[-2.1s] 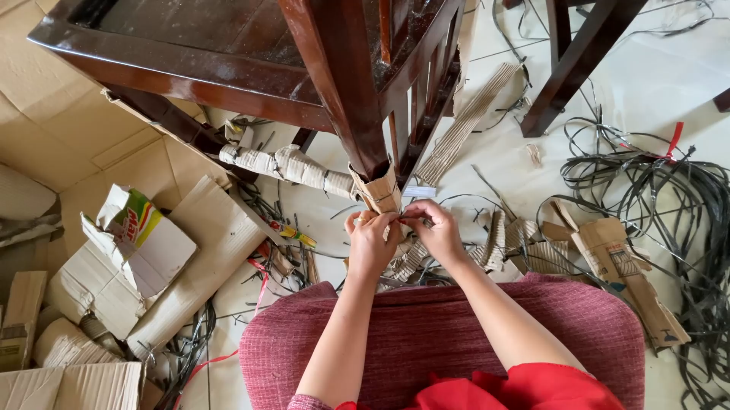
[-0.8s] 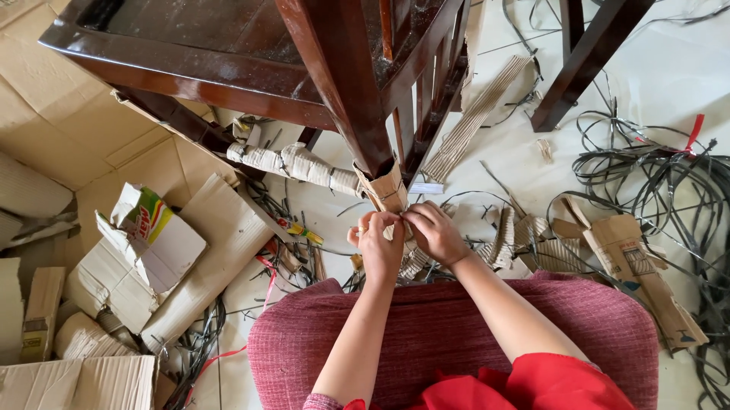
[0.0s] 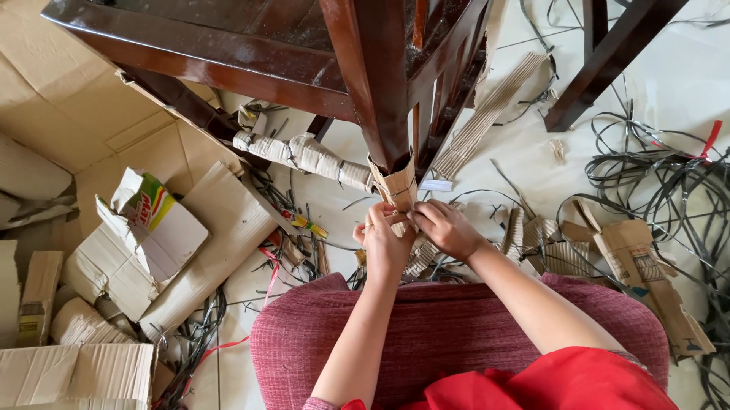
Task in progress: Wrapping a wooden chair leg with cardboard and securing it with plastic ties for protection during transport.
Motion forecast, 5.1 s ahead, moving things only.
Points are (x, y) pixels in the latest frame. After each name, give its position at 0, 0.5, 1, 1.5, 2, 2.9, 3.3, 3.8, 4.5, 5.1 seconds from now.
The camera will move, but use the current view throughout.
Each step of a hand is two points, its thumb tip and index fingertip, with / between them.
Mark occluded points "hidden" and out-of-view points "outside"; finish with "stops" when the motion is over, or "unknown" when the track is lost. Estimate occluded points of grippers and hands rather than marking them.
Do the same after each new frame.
left hand: (412, 228)/(392, 214) (405, 221)/(390, 216) (414, 219)/(410, 217) (414, 218)/(411, 218) (413, 223)/(410, 219) (412, 219)/(408, 215) (409, 218)/(412, 220) (412, 219)/(412, 224) (411, 225)/(409, 230) (411, 224)/(409, 222)

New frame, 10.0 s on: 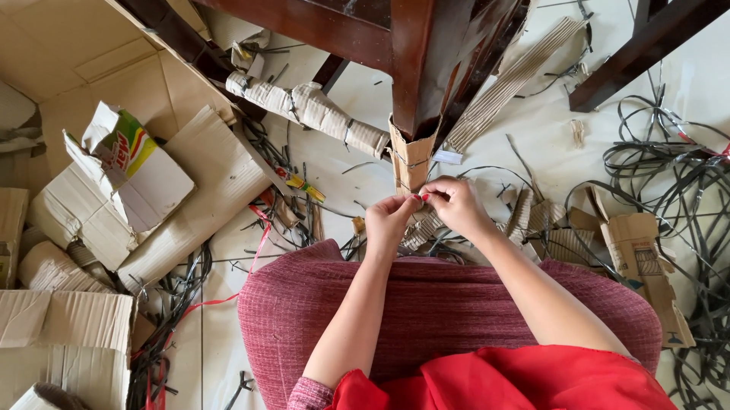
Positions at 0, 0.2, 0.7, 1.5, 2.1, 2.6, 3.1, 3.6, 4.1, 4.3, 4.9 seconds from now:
black-handled scissors: hidden hidden hidden hidden (433, 257) (502, 246) (487, 232) (463, 222) (497, 234) (495, 234) (487, 235)
left hand: (421, 199)/(419, 196) (417, 200)/(417, 199) (412, 195)/(417, 200) (460, 296)/(435, 271) (463, 309)/(449, 303) (418, 210)/(405, 202) (419, 207)/(411, 204) (411, 213)/(415, 211) (432, 212)/(433, 185) (421, 194)/(435, 174) (410, 205)/(409, 205)
right hand: (420, 196)/(418, 195) (420, 195)/(417, 195) (433, 181)/(429, 181) (450, 197)/(459, 189) (440, 274)/(447, 264) (500, 266)/(501, 255) (492, 255)/(498, 251) (471, 245)/(478, 241) (501, 257)/(529, 251) (502, 259)/(522, 254) (497, 261)/(503, 258)

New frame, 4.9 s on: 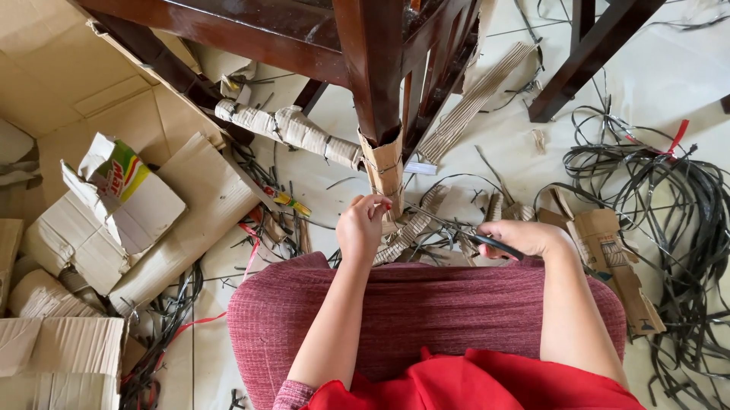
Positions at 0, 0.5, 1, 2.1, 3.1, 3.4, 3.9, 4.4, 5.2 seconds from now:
black-handled scissors: (462, 232) (439, 227) (439, 222) (420, 228) (448, 235) stops
long black plastic strip: (465, 174) (465, 174) (465, 174) (465, 174) (465, 174) (452, 176) (469, 180) (416, 208) (382, 201)
left hand: (389, 208)/(388, 207) (389, 213)/(388, 211) (390, 215)/(389, 214) (425, 292)/(401, 312) (420, 285)/(396, 296) (419, 283)/(393, 294) (422, 272)/(414, 251) (419, 229)/(424, 233) (290, 210)/(304, 203)
right hand: (473, 255)/(478, 252) (442, 242)/(454, 243) (448, 241)/(457, 240) (431, 248)/(425, 242) (451, 202)/(449, 194) (460, 198)/(455, 183) (482, 169)/(478, 164) (437, 211)/(424, 201) (457, 201)/(454, 197)

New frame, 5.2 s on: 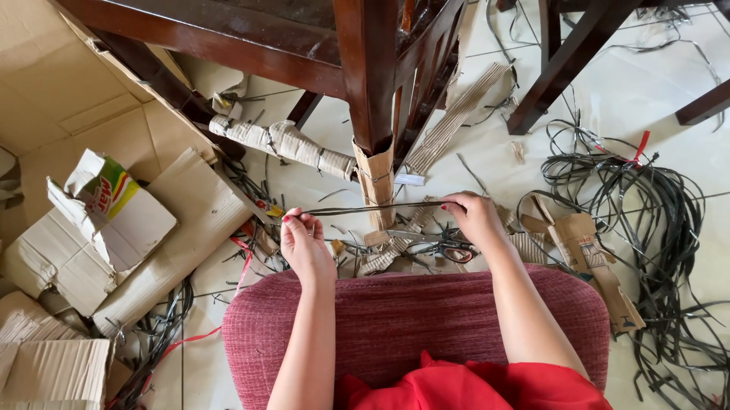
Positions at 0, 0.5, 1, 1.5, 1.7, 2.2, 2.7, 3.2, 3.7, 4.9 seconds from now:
long black plastic strip: (374, 207) (404, 217) (425, 225) hidden hidden hidden hidden hidden hidden (421, 217)
left hand: (285, 217)/(298, 211) (354, 219)/(359, 219) (395, 226)/(403, 220) (396, 223)/(404, 223) (399, 225)/(406, 224) (369, 209)/(377, 206) (386, 215)/(393, 219) (393, 219)/(400, 226) (376, 207)/(389, 217) (344, 204)/(350, 204)
right hand: (445, 208)/(442, 204) (431, 212)/(429, 207) (445, 214)/(446, 211) (449, 252)/(448, 240) (453, 242)/(452, 240) (453, 273)/(454, 254) (444, 270)/(441, 256) (433, 273)/(465, 271) (452, 272)/(469, 262) (465, 207)/(457, 204)

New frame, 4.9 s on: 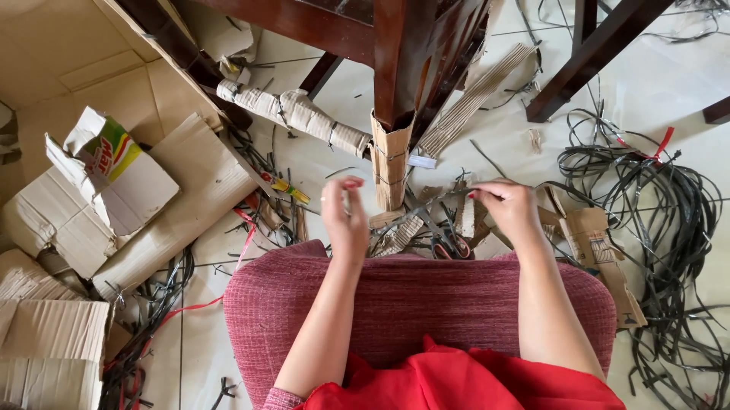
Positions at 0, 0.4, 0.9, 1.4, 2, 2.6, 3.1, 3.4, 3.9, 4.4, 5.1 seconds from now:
long black plastic strip: (431, 202) (434, 196) (440, 181) (470, 164) (472, 169) (472, 162) (472, 153) (466, 155) (476, 146) (480, 159) (439, 194)
left hand: (354, 183)/(361, 184) (426, 194)/(432, 196) (437, 179)/(452, 196) (427, 180)/(429, 195) (423, 178)/(425, 192) (421, 185)/(425, 192) (424, 185)/(427, 195) (425, 185)/(427, 196) (424, 185)/(428, 194) (427, 186)/(435, 185) (436, 197)/(443, 193)
right hand: (478, 195)/(470, 191) (440, 200)/(433, 192) (456, 177)/(448, 178) (507, 149)/(497, 139) (507, 138)/(501, 132) (517, 155)/(509, 137) (515, 126)/(501, 113) (493, 118)/(482, 117) (516, 112)/(526, 104) (543, 129)/(536, 123) (442, 189)/(436, 181)

